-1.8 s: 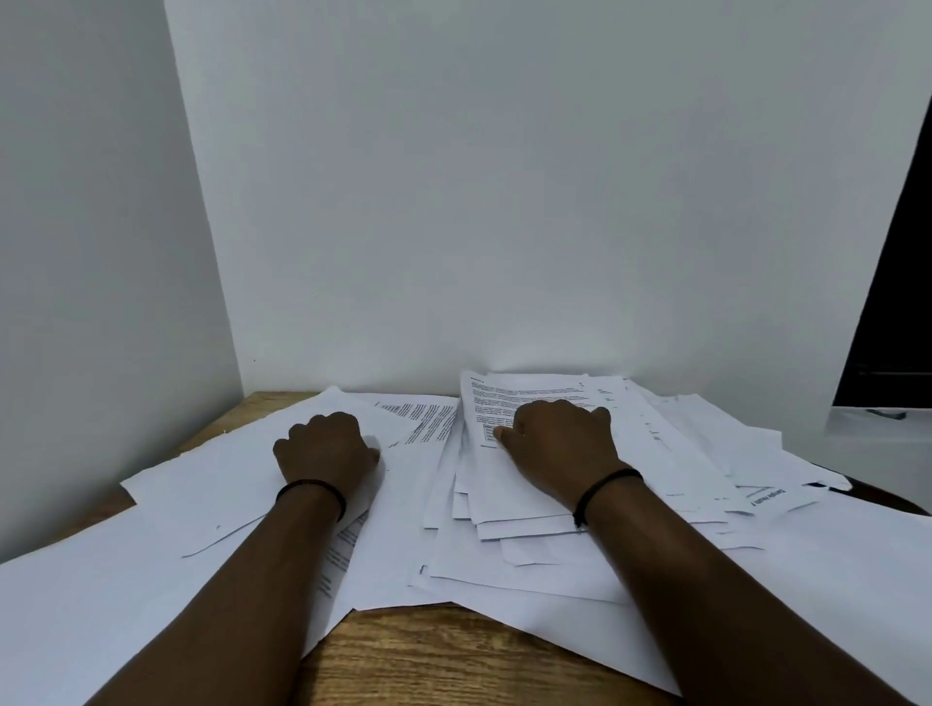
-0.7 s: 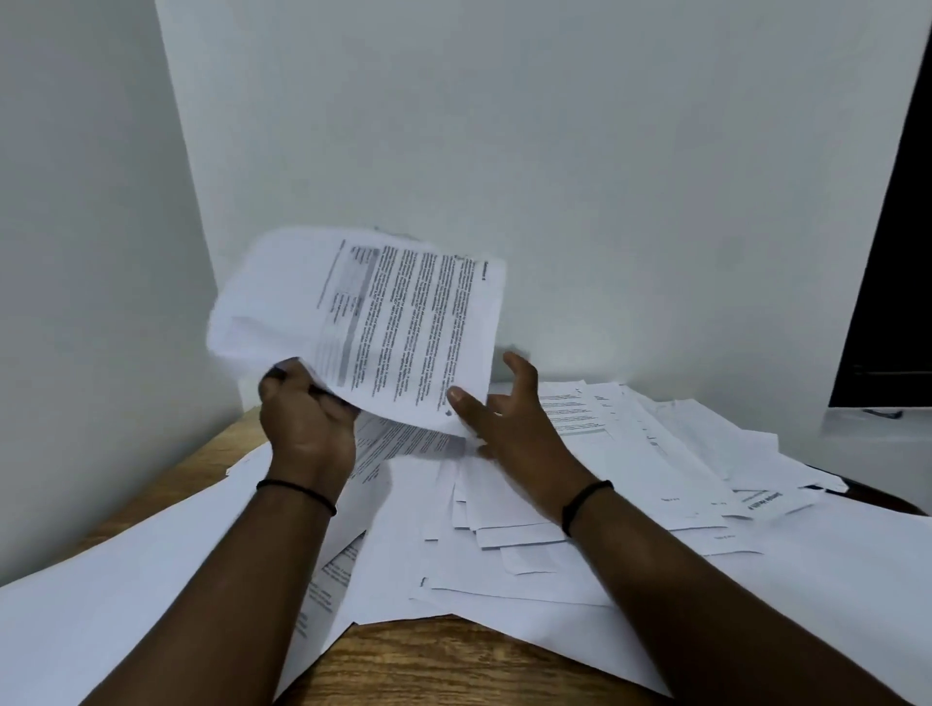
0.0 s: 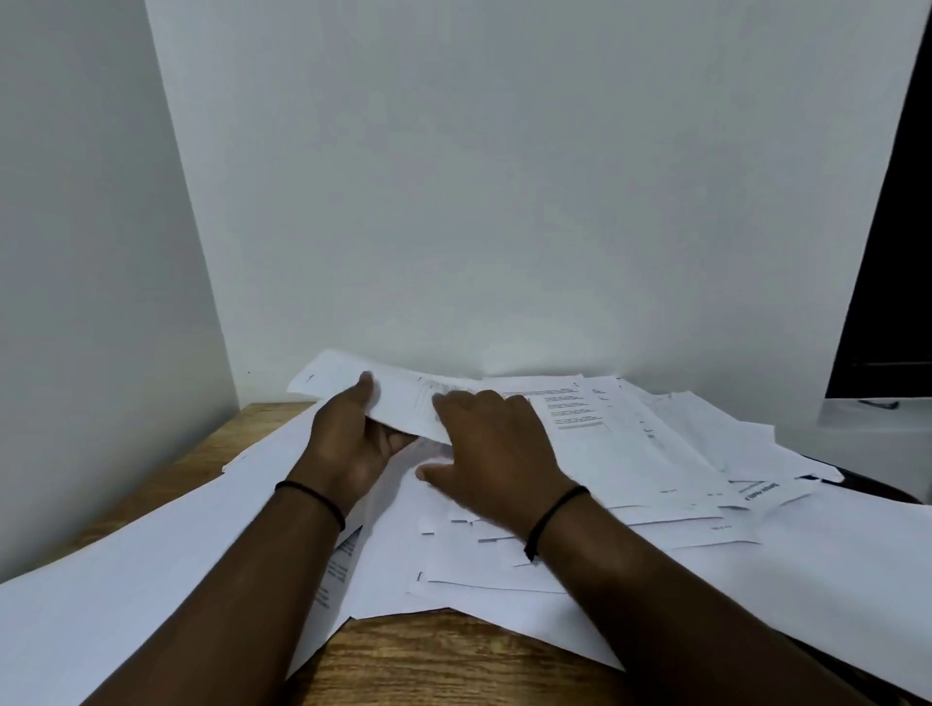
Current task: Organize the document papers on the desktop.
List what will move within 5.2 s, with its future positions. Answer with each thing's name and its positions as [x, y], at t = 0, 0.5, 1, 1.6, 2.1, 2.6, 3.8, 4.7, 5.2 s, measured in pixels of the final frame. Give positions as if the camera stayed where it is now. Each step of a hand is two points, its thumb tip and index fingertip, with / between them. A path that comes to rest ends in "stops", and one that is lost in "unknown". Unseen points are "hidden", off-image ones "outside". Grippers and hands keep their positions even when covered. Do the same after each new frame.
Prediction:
printed paper sheet: [408, 399] [460, 415] [512, 446] [512, 454] hidden hidden hidden hidden hidden
thick stack of printed papers: [561, 473] [561, 473] [561, 473] [524, 485] [540, 433] [453, 401] hidden hidden hidden
left hand: [377, 375]/[406, 384] [338, 375]/[385, 404] [441, 420]/[440, 431] [472, 447]/[474, 448] [453, 450]/[461, 421] [406, 432]/[422, 380] [371, 305]/[373, 277] [342, 343]/[348, 315] [296, 237]/[325, 241]
right hand: [425, 462]/[444, 417] [564, 404]/[520, 401] [466, 392]/[495, 416] [524, 422]/[550, 439] [548, 382]/[573, 376] [540, 349]/[540, 318] [532, 309]/[549, 269] [544, 387]/[562, 324] [577, 246]/[599, 254]

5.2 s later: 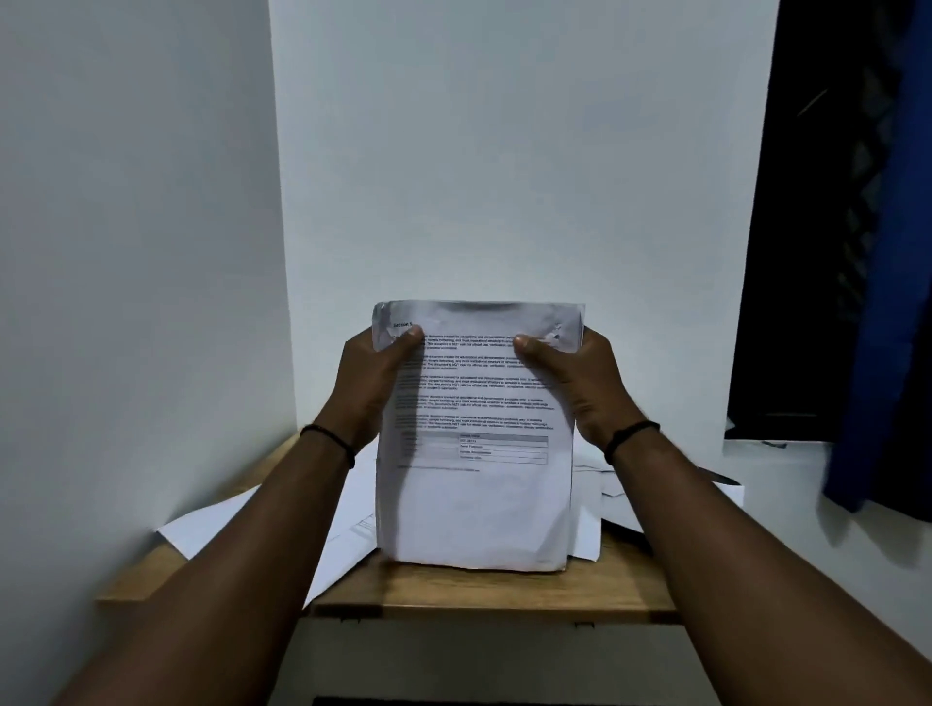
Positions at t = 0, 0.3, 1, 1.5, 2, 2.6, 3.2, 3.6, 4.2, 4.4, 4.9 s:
thick stack of printed papers: [476, 434] [472, 441] [470, 445] [475, 449] [463, 434] [449, 421] [486, 418] [409, 377] [309, 424] [299, 438] [263, 480]
bundle of papers with title page: [226, 524] [226, 524] [226, 524] [226, 524] [226, 524] [295, 520] [347, 520] [360, 545] stops
left hand: [419, 331]/[423, 330] [418, 349]/[418, 351] [387, 321]/[401, 348] [425, 398]/[424, 389] [431, 455]/[428, 454] [324, 495]/[274, 489] [386, 441]/[367, 462] [381, 397]/[391, 397] [275, 427]/[262, 427] [303, 451]/[294, 450] [339, 495]/[349, 494]
right hand: [518, 340]/[528, 342] [521, 373]/[528, 361] [443, 312]/[453, 318] [511, 410]/[518, 391] [505, 474]/[514, 446] [496, 443]/[500, 420] [528, 445]/[531, 424] [461, 401]/[467, 380] [370, 425]/[378, 436] [374, 432]/[380, 436] [354, 545]/[363, 533]

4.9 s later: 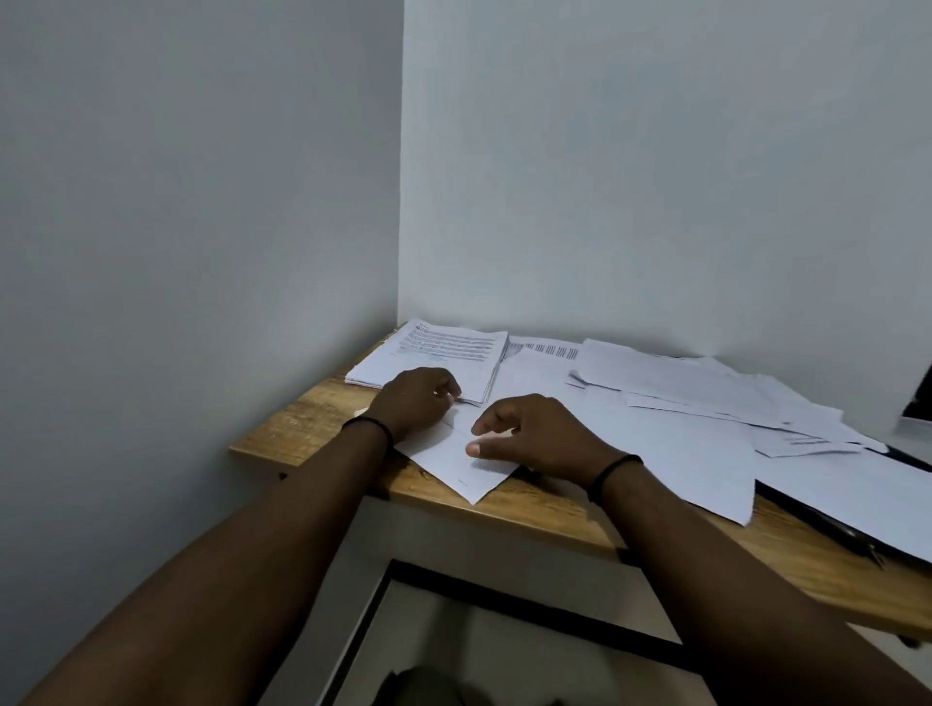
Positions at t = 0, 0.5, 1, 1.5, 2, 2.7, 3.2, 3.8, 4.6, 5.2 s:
bundle of papers with title page: [466, 448] [459, 418] [467, 359] [532, 282] [525, 254] [610, 265] [557, 331] [569, 395] [575, 312] [465, 311]
left hand: [447, 396]/[456, 397] [440, 383]/[439, 377] [363, 287]/[362, 332] [474, 304]/[461, 294] [473, 231]/[466, 219] [510, 268]/[517, 267] [494, 313]/[498, 308] [515, 335]/[524, 326] [513, 312]/[515, 300] [410, 322]/[405, 325]
right hand: [468, 450]/[475, 439] [509, 445]/[480, 415] [528, 379]/[536, 388] [605, 258]/[606, 237] [607, 292]/[623, 275] [712, 263]/[743, 297] [716, 251]/[733, 226] [665, 318]/[657, 323] [592, 350]/[602, 328] [492, 335]/[509, 328]

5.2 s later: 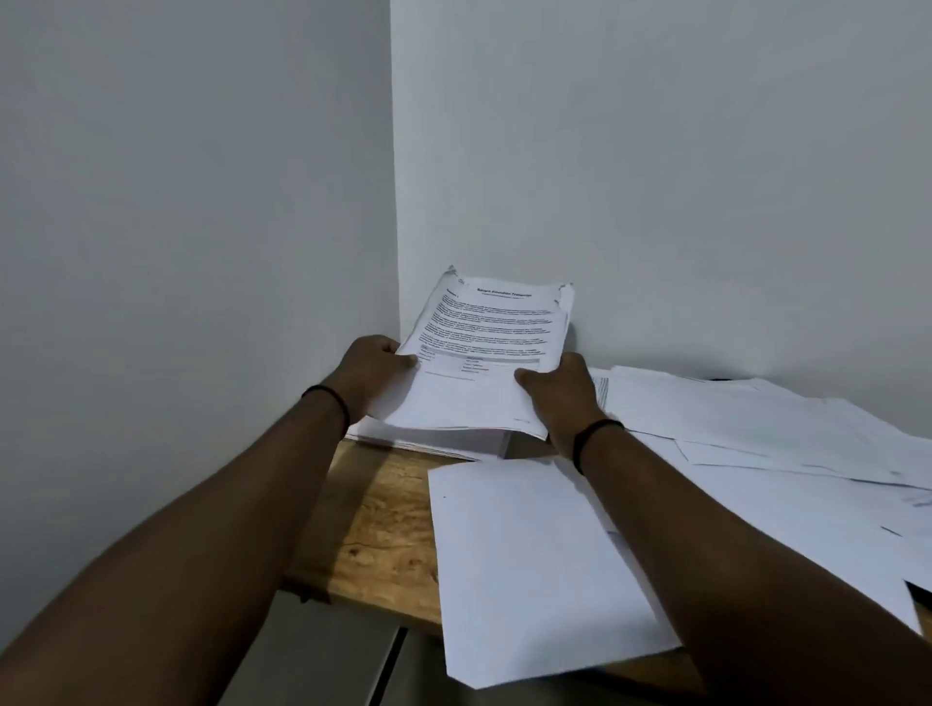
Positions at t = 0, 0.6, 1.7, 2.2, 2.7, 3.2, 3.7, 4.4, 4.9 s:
bundle of papers with title page: [481, 357] [452, 408] [525, 517] stops
thin bunch of printed sheets: [539, 560] [539, 560] [593, 567] [575, 611] [557, 611] [628, 436] [631, 308] [675, 346] [629, 377]
left hand: [412, 361]/[407, 365] [459, 404]/[438, 413] [590, 512]/[541, 489] [541, 410]/[538, 485] [533, 504]/[529, 491] [612, 289]/[600, 255] [591, 313]/[604, 288] [582, 267]/[593, 278] [588, 304]/[582, 291]
right hand: [513, 373]/[531, 360] [527, 385]/[518, 391] [685, 502]/[679, 496] [586, 484]/[625, 516] [582, 513]/[569, 494] [729, 359]/[777, 365] [656, 364]/[644, 365] [826, 327]/[827, 320] [733, 353]/[745, 343]

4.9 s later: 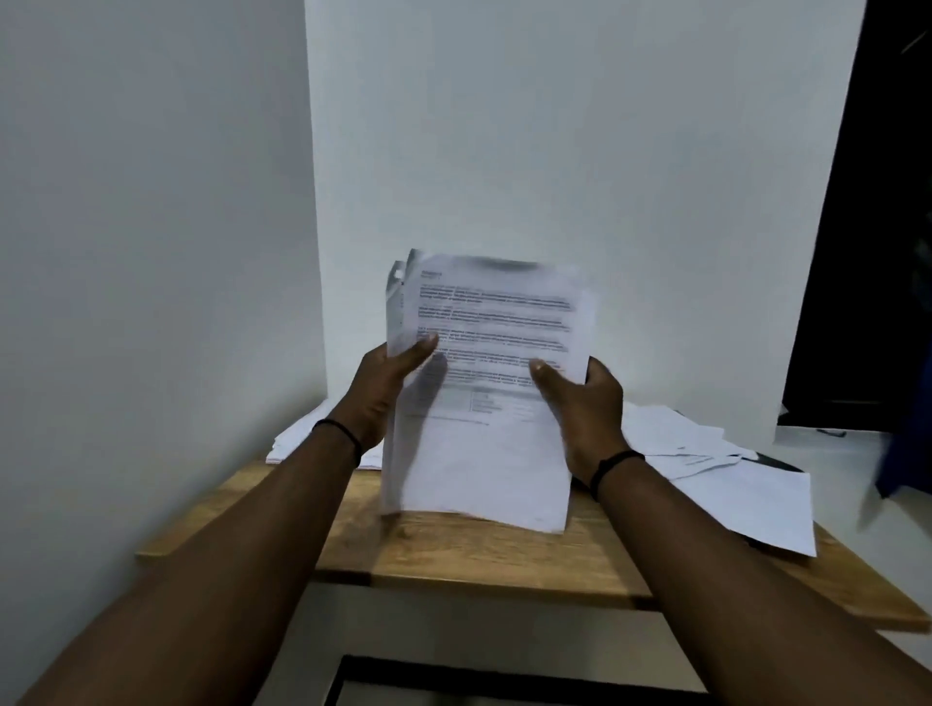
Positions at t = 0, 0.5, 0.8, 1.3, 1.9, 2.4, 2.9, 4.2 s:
thin bunch of printed sheets: [485, 390] [452, 380] [412, 391] [375, 433] [363, 427] stops
printed document with table: hidden hidden hidden [593, 437] [593, 437] [563, 433] [548, 432] [501, 407]
left hand: [437, 338]/[441, 331] [410, 401]/[408, 392] [354, 400]/[352, 411] [312, 414]/[299, 412] [474, 417]/[469, 407] [521, 427]/[518, 422] [524, 436]/[521, 431] [471, 412]/[472, 410]
right hand: [531, 365]/[542, 359] [487, 428]/[492, 420] [449, 412]/[456, 411] [411, 420]/[421, 417] [520, 415]/[512, 407] [520, 430]/[537, 415] [523, 439]/[535, 420] [550, 413]/[557, 386]

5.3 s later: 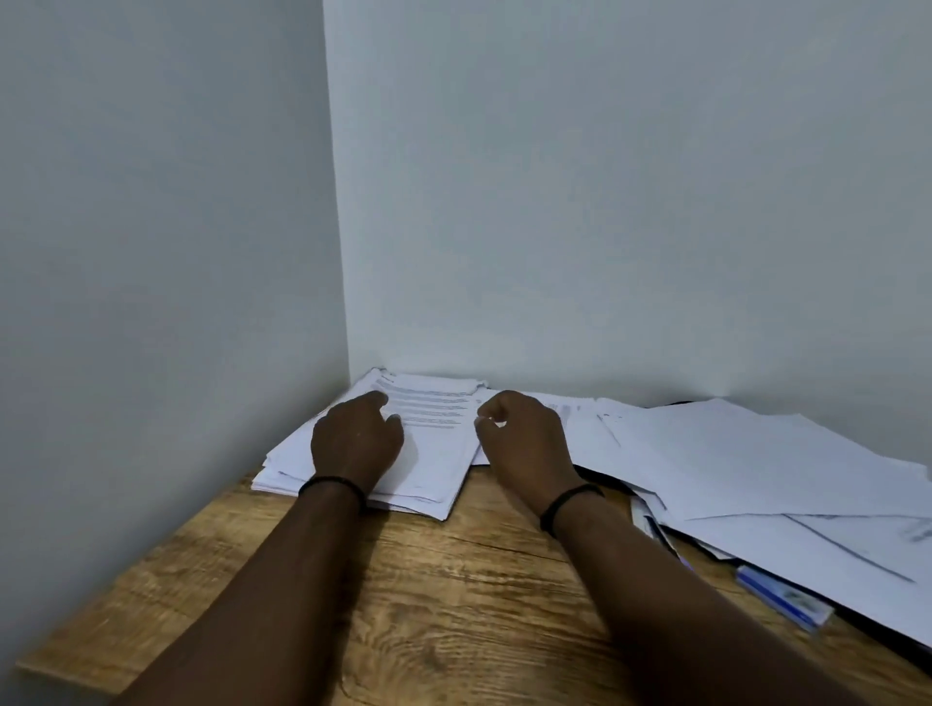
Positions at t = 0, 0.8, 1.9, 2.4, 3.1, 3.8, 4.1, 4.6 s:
printed document with table: [408, 437] [381, 429] stops
printed document with table: [757, 459] [776, 463] [565, 356] [549, 346] [533, 381] [517, 406] [537, 417] [557, 438]
printed document with bold title: [866, 542] [866, 542] [866, 542] [866, 542] [855, 495] [628, 399] [614, 408] [614, 439]
left hand: [388, 411]/[382, 395] [564, 416]/[558, 403] [539, 337]/[534, 332] [522, 368]/[514, 360] [505, 389]/[506, 393] [492, 410]/[503, 409] [498, 362]/[519, 386] [524, 417]/[520, 406]
right hand: [486, 418]/[480, 417] [678, 438]/[677, 445] [633, 405]/[705, 349] [694, 399]/[697, 386] [736, 451]/[724, 446] [686, 422]/[660, 389] [686, 427]/[657, 397] [680, 407]/[677, 375]

